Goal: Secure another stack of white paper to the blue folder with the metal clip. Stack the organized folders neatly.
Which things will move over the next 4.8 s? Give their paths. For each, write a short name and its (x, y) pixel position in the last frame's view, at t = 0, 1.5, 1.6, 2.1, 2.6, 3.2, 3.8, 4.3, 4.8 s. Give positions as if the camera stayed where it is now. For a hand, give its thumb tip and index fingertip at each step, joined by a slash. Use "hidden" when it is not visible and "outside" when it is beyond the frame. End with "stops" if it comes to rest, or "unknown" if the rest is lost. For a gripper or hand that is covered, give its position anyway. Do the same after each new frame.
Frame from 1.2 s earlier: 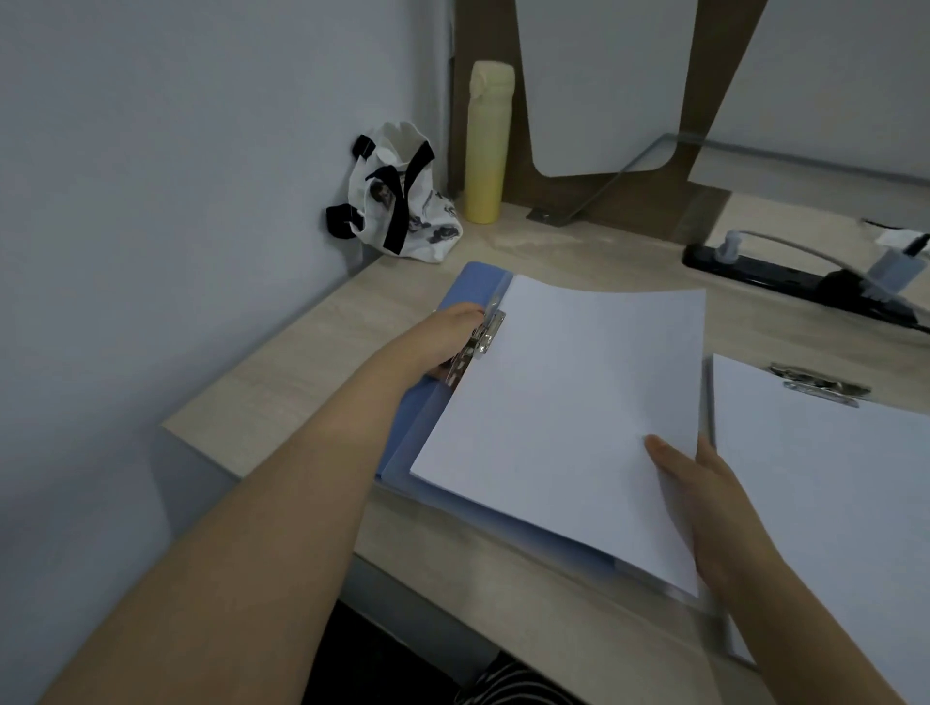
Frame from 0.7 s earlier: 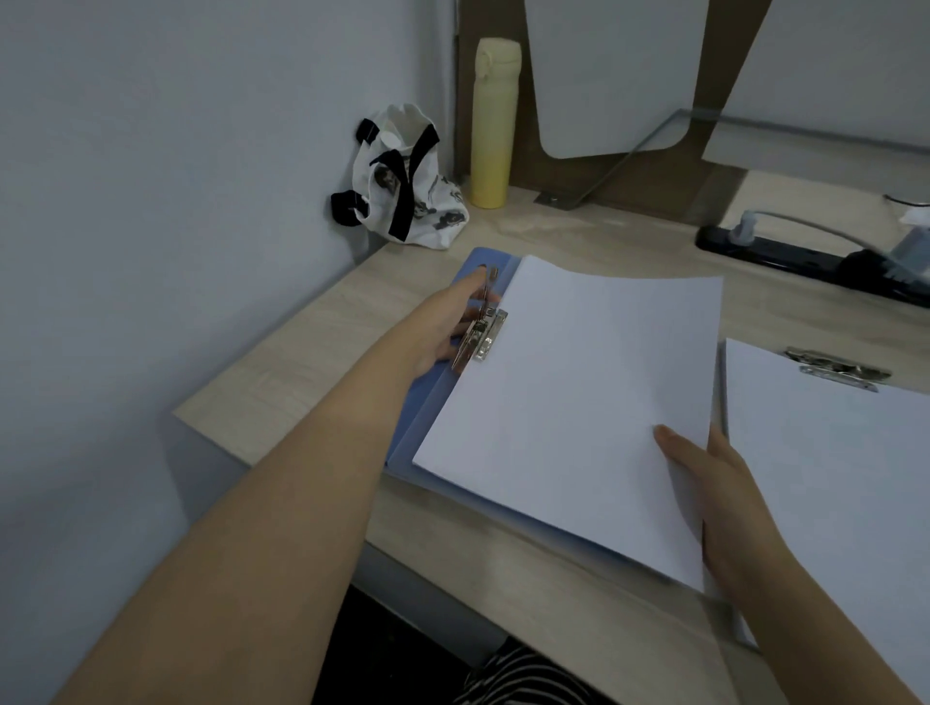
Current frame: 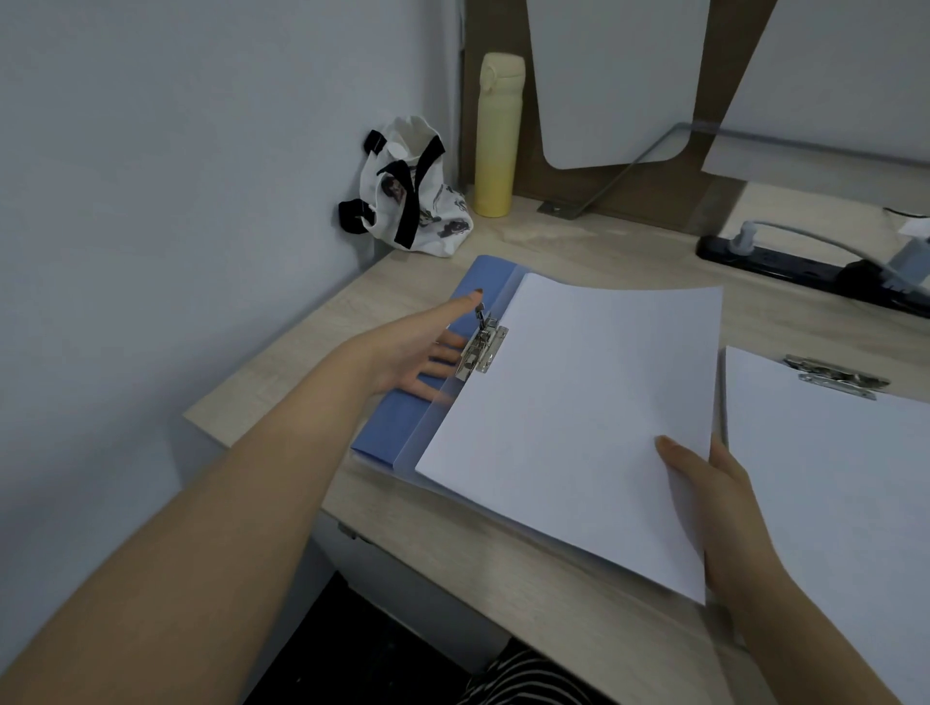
blue folder: (398, 424) (398, 424) (398, 424) (398, 424) (398, 424) (529, 403) (748, 412) outside outside
translucent folder with metal clips: (722, 430) (744, 440) (770, 433) outside (892, 515) (892, 515) (892, 515) (892, 515) (789, 617)
stack of white paper: (589, 419) (601, 405) (645, 398) outside (892, 515) (892, 515) (892, 515) hidden hidden
left hand: (485, 293)/(487, 352) (508, 314)/(545, 322) (581, 280)/(631, 288) outside/(920, 471) (665, 442)/(658, 396) (445, 370)/(423, 399) (621, 392)/(595, 391) (842, 508)/(801, 478) (929, 514)/(837, 477)
right hand: (659, 439)/(657, 412) (658, 438)/(669, 410) (677, 427)/(668, 405) outside outside (642, 429)/(641, 426) (863, 434)/(843, 448) outside outside

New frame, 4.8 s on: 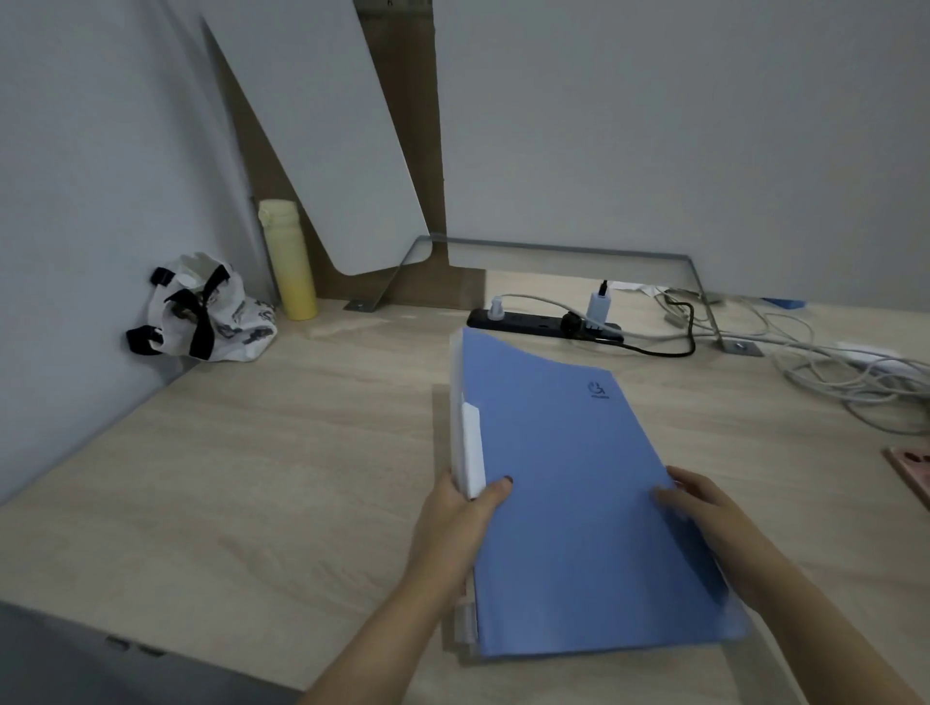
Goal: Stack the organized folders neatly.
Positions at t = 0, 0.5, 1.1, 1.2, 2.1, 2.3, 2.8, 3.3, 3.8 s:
blue folder: (570, 494) (507, 377) (451, 383) (423, 410) (316, 394) (321, 398) (334, 356) (334, 348) (338, 348)
translucent folder with metal clips: (465, 581) (412, 195) (339, 257) (330, 289) (301, 487) (295, 492) (309, 430) (308, 417) (312, 419)
left hand: (518, 476)/(498, 468) (417, 426)/(381, 379) (386, 407)/(371, 406) (365, 399)/(357, 411) (254, 489)/(254, 387) (257, 493)/(259, 391) (272, 427)/(273, 351) (274, 417)/(279, 344) (272, 418)/(285, 342)
right hand: (645, 486)/(652, 472) (583, 413)/(610, 368) (523, 421)/(527, 416) (493, 423)/(491, 433) (343, 481)/(374, 400) (338, 508)/(367, 415) (341, 435)/(366, 375) (336, 416)/(365, 365) (344, 412)/(368, 362)

